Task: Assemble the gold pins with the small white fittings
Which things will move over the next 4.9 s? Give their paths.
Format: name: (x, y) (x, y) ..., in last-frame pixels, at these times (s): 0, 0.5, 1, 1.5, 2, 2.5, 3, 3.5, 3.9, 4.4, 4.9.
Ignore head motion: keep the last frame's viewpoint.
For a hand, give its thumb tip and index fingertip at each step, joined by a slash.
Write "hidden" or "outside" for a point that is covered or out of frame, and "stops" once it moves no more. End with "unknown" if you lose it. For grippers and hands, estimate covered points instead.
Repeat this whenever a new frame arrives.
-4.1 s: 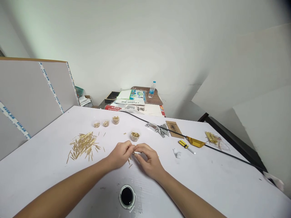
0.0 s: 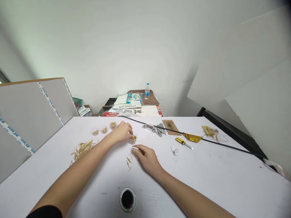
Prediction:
left hand: (131, 136)/(132, 137) (132, 134)/(133, 136) (128, 146)/(129, 146) (131, 148)/(132, 148) (131, 149)/(132, 148) (133, 151)/(132, 151) (131, 150)/(131, 151) (134, 151)/(132, 152) (121, 138)/(123, 137) (124, 141)/(123, 143) (122, 138)/(121, 140)
right hand: (133, 149)/(131, 148) (134, 148)/(130, 148) (133, 148)/(132, 148) (132, 149)/(132, 150) (133, 151)/(130, 152) (134, 150)/(132, 153) (133, 150)/(131, 153) (134, 150)/(133, 152) stops

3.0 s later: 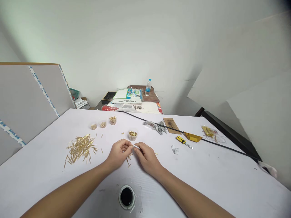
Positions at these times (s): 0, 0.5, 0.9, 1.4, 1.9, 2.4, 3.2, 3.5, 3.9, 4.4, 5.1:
small white fitting: (136, 147) (138, 147) (137, 147) (137, 148) (137, 148) (138, 147) (135, 151) (136, 151) (135, 154) (136, 149) (137, 149)
thin gold pin: hidden hidden hidden hidden (124, 136) (129, 143) (132, 148) stops
left hand: (133, 147)/(132, 148) (135, 148)/(133, 149) (121, 133)/(123, 133) (124, 137)/(123, 139) (123, 134)/(121, 136) (130, 144)/(129, 143) (131, 147)/(131, 148) (130, 148)/(133, 149) (126, 151)/(130, 151) (130, 152)/(124, 158) (131, 150)/(128, 158)
right hand: (134, 148)/(132, 149) (135, 148)/(134, 148) (135, 148)/(134, 151) (135, 149)/(134, 150) (135, 149)/(134, 151) (135, 147)/(135, 149) (132, 151)/(130, 151) (132, 151)/(131, 153) (133, 154)/(130, 155) (134, 149)/(133, 151) (135, 149)/(134, 152)

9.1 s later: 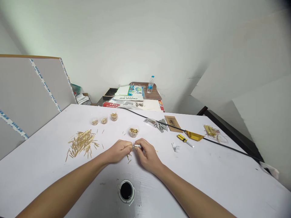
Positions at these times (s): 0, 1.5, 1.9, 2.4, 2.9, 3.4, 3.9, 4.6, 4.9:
small white fitting: (137, 146) (138, 144) (139, 143) (141, 140) (139, 140) (139, 140) (137, 141) (139, 143) (139, 144)
left hand: (133, 146)/(127, 153) (133, 145)/(132, 149) (135, 145)/(131, 149) (126, 145)/(129, 148) (134, 129)/(135, 129) (136, 128)/(136, 129) (133, 141)/(134, 142) (124, 136)/(127, 133) (122, 131)/(122, 133)
right hand: (137, 147)/(135, 148) (136, 145)/(135, 147) (138, 146)/(136, 148) (139, 140)/(138, 140) (137, 141)/(134, 138) (137, 142)/(135, 140) (135, 143)/(134, 144) stops

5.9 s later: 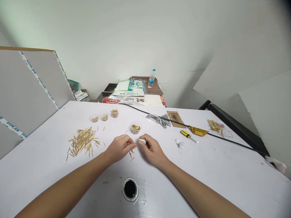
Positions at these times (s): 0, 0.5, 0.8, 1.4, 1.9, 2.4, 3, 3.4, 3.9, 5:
left hand: (135, 144)/(132, 146) (134, 142)/(136, 144) (134, 142)/(136, 143) (134, 142)/(135, 144) (134, 142)/(135, 144) (134, 141)/(134, 144) (134, 143)/(134, 147) (135, 143)/(134, 146) (133, 141)/(134, 144) (137, 122)/(139, 124)

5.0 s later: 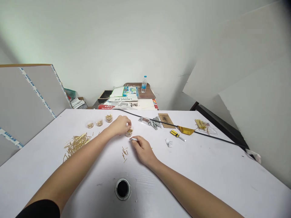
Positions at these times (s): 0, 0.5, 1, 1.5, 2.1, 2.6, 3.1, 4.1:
left hand: (129, 126)/(131, 128) (127, 140)/(128, 140) (127, 141)/(127, 141) (126, 141)/(128, 141) (126, 141)/(127, 142) (125, 142)/(128, 144) (118, 134)/(120, 133) (121, 138)/(122, 142)

